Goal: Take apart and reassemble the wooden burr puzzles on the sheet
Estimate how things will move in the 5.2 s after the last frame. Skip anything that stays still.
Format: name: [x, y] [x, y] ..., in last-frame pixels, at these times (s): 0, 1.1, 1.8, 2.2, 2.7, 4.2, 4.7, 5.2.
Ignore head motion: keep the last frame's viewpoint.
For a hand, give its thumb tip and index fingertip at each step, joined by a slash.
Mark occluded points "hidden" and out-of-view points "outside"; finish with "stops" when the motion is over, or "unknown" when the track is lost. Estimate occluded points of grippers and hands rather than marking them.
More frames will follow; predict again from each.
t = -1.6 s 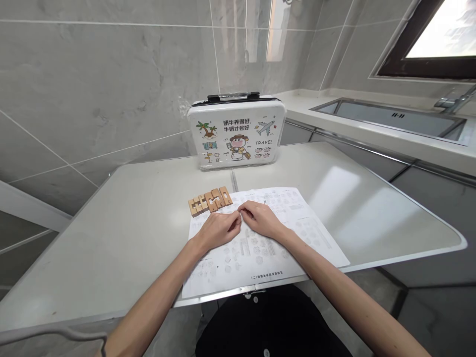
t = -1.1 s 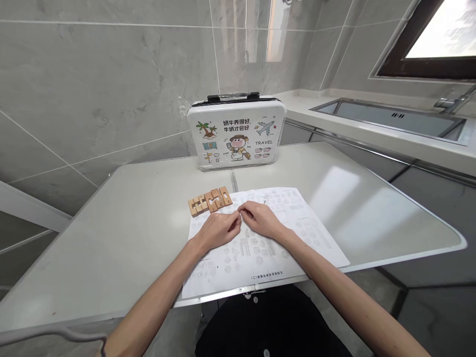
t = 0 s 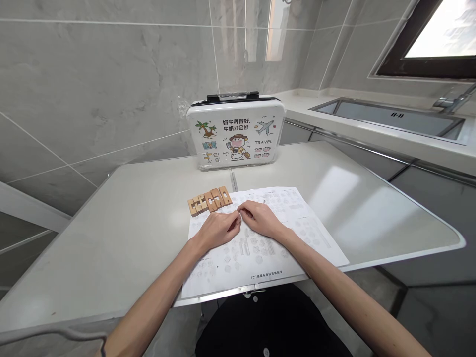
light wooden burr puzzle: [197, 204] [197, 204] [200, 199] [201, 200] [198, 199] [242, 211] [240, 209] [246, 204]
left hand: [236, 223]/[236, 226] [235, 217]/[233, 220] [213, 198]/[203, 192] [214, 199]/[202, 193] [211, 198]/[197, 192] [249, 225]/[244, 202] [245, 221]/[238, 194] [236, 205]/[234, 191]
right hand: [243, 212]/[239, 214] [244, 212]/[238, 214] [244, 212]/[238, 214] [244, 212]/[238, 215] [244, 212]/[238, 215] [246, 204]/[237, 212] [243, 204]/[243, 212] [247, 195]/[240, 201]

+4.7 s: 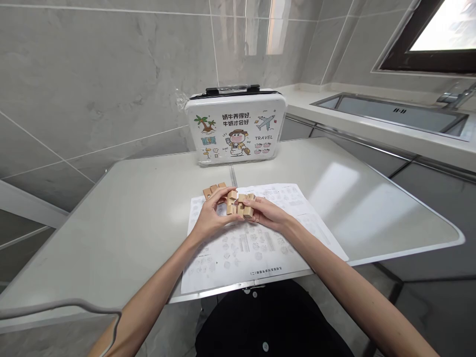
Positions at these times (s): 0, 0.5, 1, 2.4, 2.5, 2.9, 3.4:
light wooden burr puzzle: [239, 205] [245, 200] [244, 201] [221, 196] stops
left hand: [245, 217]/[237, 190] [235, 201]/[233, 187] [245, 208]/[239, 207] [215, 188]/[220, 198] [214, 188]/[219, 198] [218, 191]/[223, 199] [222, 195]/[232, 197]
right hand: [242, 200]/[243, 209] [246, 191]/[239, 197] [246, 193]/[241, 196] [237, 200]/[240, 203] [237, 202]/[239, 205] [235, 207]/[236, 209] [233, 209]/[238, 221]

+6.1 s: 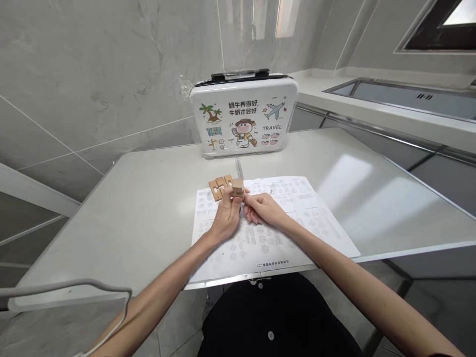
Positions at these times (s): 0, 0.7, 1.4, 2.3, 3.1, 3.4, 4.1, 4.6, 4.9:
light wooden burr puzzle: [237, 189] [237, 189] [247, 195] [241, 191] [243, 194] [243, 193] [242, 200] stops
left hand: [239, 196]/[244, 193] [227, 183]/[232, 188] [248, 192]/[242, 199] [241, 187]/[241, 184] [240, 187]/[240, 183] [239, 185]/[238, 183] [244, 193]/[246, 191] [251, 213]/[248, 190] [251, 213]/[248, 190]
right hand: [242, 194]/[247, 216] [247, 186]/[249, 198] [253, 185]/[245, 193] [255, 181]/[247, 185] [248, 192]/[242, 190] [251, 182]/[243, 193] [245, 197]/[254, 212] [247, 194]/[255, 210] [247, 194]/[247, 209]

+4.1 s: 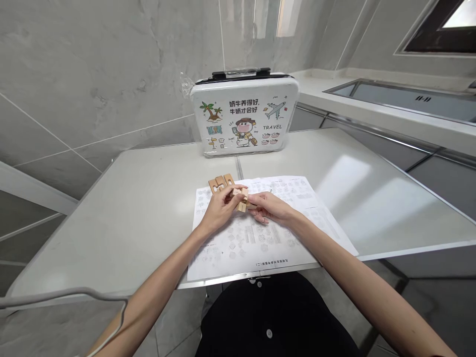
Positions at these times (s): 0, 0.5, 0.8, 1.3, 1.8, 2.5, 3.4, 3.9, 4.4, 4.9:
light wooden burr puzzle: [242, 199] [244, 196] [244, 196] [244, 201] [244, 194] [254, 177] [294, 173] stops
brown wooden piece with a closed slot: [229, 179] [229, 179] [229, 179] [229, 179] [229, 179] [229, 179] [229, 179] [223, 181] [241, 201] [247, 198]
brown notched wooden piece: [221, 181] [221, 181] [221, 181] [221, 181] [221, 181] [221, 181] [221, 181] [220, 186] [236, 201] [237, 197]
brown notched wooden piece: [213, 184] [213, 184] [213, 184] [213, 184] [213, 184] [213, 184] [213, 184] [221, 194] [228, 202] [226, 195]
left hand: [244, 192]/[246, 190] [251, 212]/[247, 189] [251, 212]/[248, 189] [252, 218]/[251, 191] [251, 208]/[245, 183] [242, 195]/[233, 175] [230, 194]/[219, 176] [232, 194]/[231, 181] [244, 212]/[246, 191] [236, 206]/[230, 202]
right hand: [245, 196]/[253, 211] [247, 193]/[254, 210] [247, 193]/[247, 208] [246, 194]/[247, 210] [252, 185]/[245, 196] [261, 174]/[261, 189] [292, 167]/[293, 175] [293, 168]/[293, 173] [249, 190]/[253, 185] [243, 209]/[249, 186]

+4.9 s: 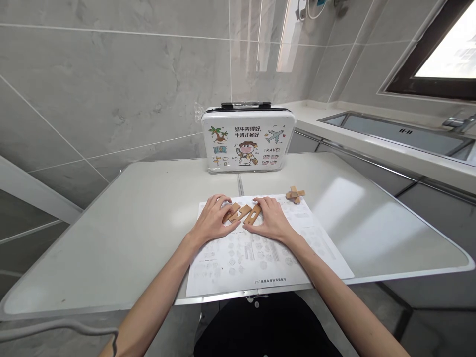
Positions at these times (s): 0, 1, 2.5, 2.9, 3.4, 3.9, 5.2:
brown wooden piece with a closed slot: [253, 215] [260, 195] [254, 207] [253, 213] [250, 213] [248, 214] [243, 201]
brown notched wooden piece: [241, 213] [242, 201] [248, 211] [262, 213] [255, 214] [253, 215] [248, 200]
brown notched wooden piece: [231, 211] hidden [236, 207] [236, 207] [236, 207] [236, 207] [240, 222]
left hand: [239, 222]/[233, 218] [235, 201]/[233, 210] [237, 210]/[231, 219] [240, 211]/[235, 220] [241, 211]/[238, 221] [242, 211]/[240, 221] [235, 200]/[235, 207]
right hand: [245, 225]/[252, 202] [258, 203]/[262, 190] [252, 223]/[251, 201] [248, 229]/[248, 205] [249, 228]/[247, 204] [248, 229]/[245, 204] [244, 224]/[242, 217]

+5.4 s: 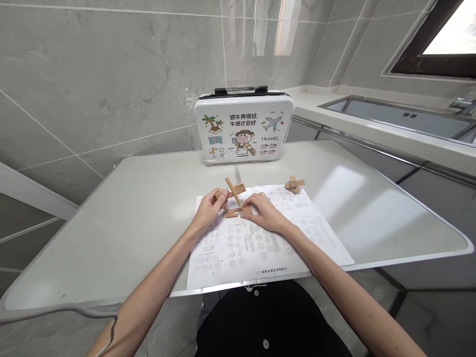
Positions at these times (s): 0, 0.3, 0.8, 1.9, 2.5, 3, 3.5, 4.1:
brown wooden piece with a closed slot: [234, 191] [235, 202] [237, 205] [238, 213] [239, 209] [238, 210] [238, 210] [260, 180]
brown notched wooden piece: [237, 189] [238, 203] [238, 208] [239, 210] [242, 208] [243, 209] [244, 210] [262, 180]
brown notched wooden piece: [238, 212] [242, 211] [254, 183] [246, 209] [247, 206] [248, 204] [247, 205] [264, 181]
left hand: [231, 192]/[229, 201] [231, 193]/[232, 201] [233, 194]/[234, 204] [237, 201]/[236, 212] [246, 220]/[242, 189] [247, 217]/[243, 196] [246, 217]/[240, 202] [238, 203]/[235, 190]
right hand: [241, 215]/[243, 209] [241, 215]/[245, 212] [263, 183]/[260, 190] [250, 202]/[244, 203] [248, 203]/[245, 203] [248, 204]/[244, 205] [248, 205]/[246, 204] [265, 185]/[270, 187]

